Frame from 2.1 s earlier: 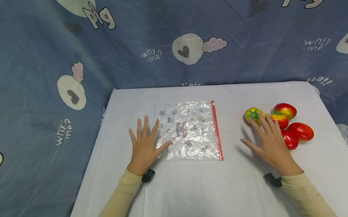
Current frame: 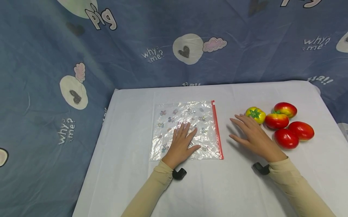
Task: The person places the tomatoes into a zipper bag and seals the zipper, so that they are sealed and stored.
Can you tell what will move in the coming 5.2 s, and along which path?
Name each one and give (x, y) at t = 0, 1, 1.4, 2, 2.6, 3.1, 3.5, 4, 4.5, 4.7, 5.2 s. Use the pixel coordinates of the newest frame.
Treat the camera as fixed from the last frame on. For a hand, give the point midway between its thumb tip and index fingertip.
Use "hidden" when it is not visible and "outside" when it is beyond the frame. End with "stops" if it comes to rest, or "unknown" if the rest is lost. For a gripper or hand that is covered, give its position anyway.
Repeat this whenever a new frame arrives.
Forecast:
right hand: (225, 129) (221, 127) (221, 127) (218, 126) (215, 122) (211, 119) (210, 118) (209, 119) (206, 116) stops

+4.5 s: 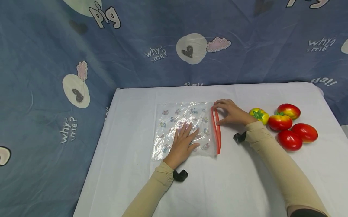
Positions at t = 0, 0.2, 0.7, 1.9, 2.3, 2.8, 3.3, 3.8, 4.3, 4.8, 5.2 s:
left hand: (194, 136) (194, 136) (194, 135) (208, 131) (206, 131) (204, 128) stops
right hand: (209, 117) (208, 116) (208, 116) (209, 117) (209, 117) (209, 116) (208, 116) (208, 117) (212, 116) (233, 117) (249, 117)

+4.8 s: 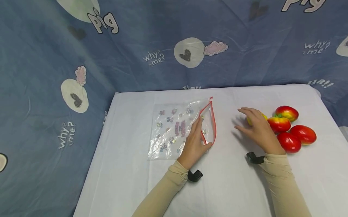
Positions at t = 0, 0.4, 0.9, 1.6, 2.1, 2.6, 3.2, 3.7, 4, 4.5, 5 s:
yellow tomato with green stem: (257, 119) (257, 119) (256, 120) (254, 120) (249, 119) (240, 119) (230, 119) (222, 120) (219, 119) (213, 120) (209, 122)
right hand: (231, 119) (247, 119) (247, 120) (245, 120) (242, 119) (234, 119) (224, 120) (216, 121) (213, 120) (207, 120) (202, 123)

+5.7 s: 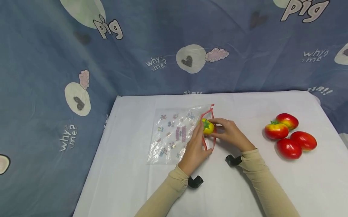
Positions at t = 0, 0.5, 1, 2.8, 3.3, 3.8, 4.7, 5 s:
yellow tomato with green stem: (206, 127) (200, 128) (200, 126) (183, 127) stops
right hand: (204, 128) (200, 128) (200, 125) (187, 124) unknown

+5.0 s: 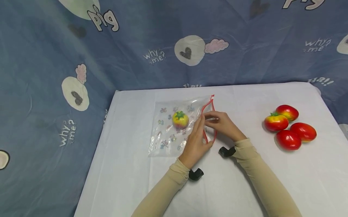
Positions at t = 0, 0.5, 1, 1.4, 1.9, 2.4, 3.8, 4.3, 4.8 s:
red and yellow tomato: (276, 122) (276, 122) (276, 122) (276, 122) (276, 122) (276, 123) (262, 122) (262, 123) (257, 122)
right hand: (197, 120) (208, 120) (231, 120) (251, 118) (266, 119) (267, 121) (255, 121) (255, 123) (252, 122)

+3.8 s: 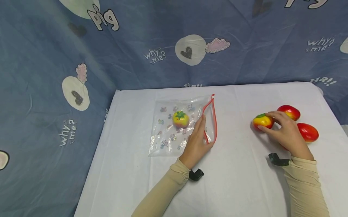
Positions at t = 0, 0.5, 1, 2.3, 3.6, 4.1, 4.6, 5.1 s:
red and yellow tomato: (263, 122) (263, 123) (258, 122) (240, 122) (220, 120) (214, 121) (212, 121) (207, 122)
right hand: (256, 122) (256, 123) (253, 122) (237, 122) (216, 121) (210, 121) (207, 121) (201, 122)

